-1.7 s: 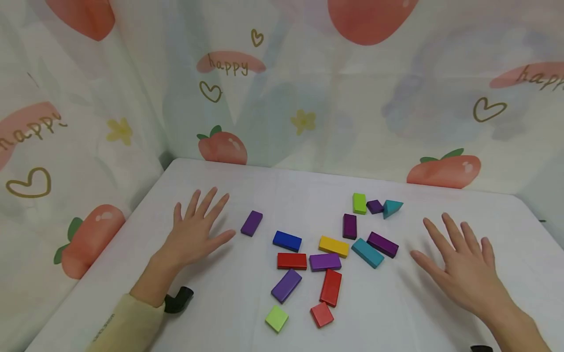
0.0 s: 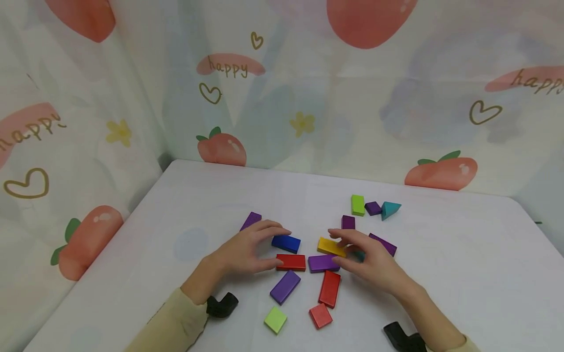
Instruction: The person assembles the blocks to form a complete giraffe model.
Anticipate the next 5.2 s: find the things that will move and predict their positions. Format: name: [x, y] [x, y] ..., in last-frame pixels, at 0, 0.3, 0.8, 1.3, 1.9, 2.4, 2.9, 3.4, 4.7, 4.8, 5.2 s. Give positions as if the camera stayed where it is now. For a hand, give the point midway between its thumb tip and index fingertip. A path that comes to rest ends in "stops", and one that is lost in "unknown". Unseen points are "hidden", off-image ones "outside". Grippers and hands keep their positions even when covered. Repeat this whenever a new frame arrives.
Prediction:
left hand: [296, 248] [294, 257] stops
right hand: [340, 245] [339, 254] [338, 260] [339, 260] [324, 246] [312, 244] [304, 244] [307, 240] [310, 235] stops

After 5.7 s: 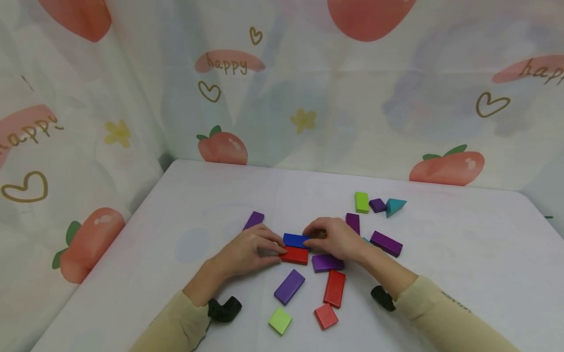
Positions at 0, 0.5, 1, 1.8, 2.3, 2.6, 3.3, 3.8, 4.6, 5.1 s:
right hand: [314, 239] [315, 238] [314, 248] [315, 248] [316, 247] [325, 245] [342, 261] stops

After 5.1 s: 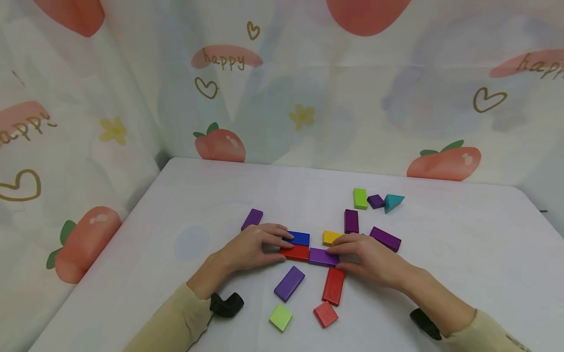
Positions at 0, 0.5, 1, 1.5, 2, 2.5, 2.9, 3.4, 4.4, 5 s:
right hand: [340, 260] [340, 260] [339, 259] [341, 257] [350, 242] [351, 242] [345, 242] [345, 241] [343, 243] [342, 248]

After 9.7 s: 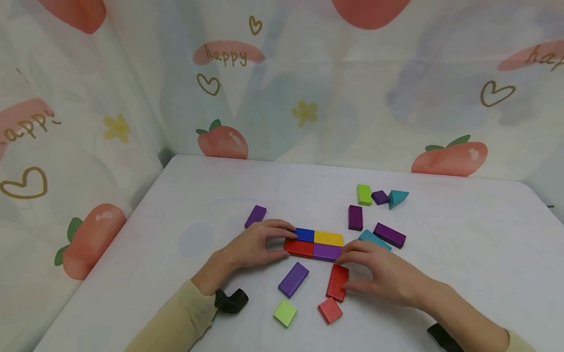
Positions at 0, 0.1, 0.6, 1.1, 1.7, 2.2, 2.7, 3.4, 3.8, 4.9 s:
right hand: [347, 276] [346, 282] [344, 287] [347, 285] [349, 280] [346, 282] [346, 282] [340, 304] [338, 304] [338, 264]

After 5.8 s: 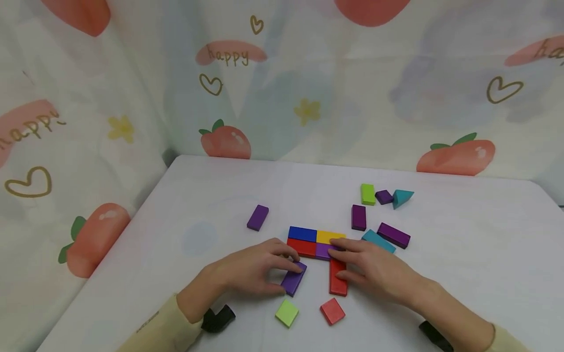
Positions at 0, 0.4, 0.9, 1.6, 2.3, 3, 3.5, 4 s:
left hand: [304, 282] [300, 279] [299, 276] [298, 274] [310, 256] stops

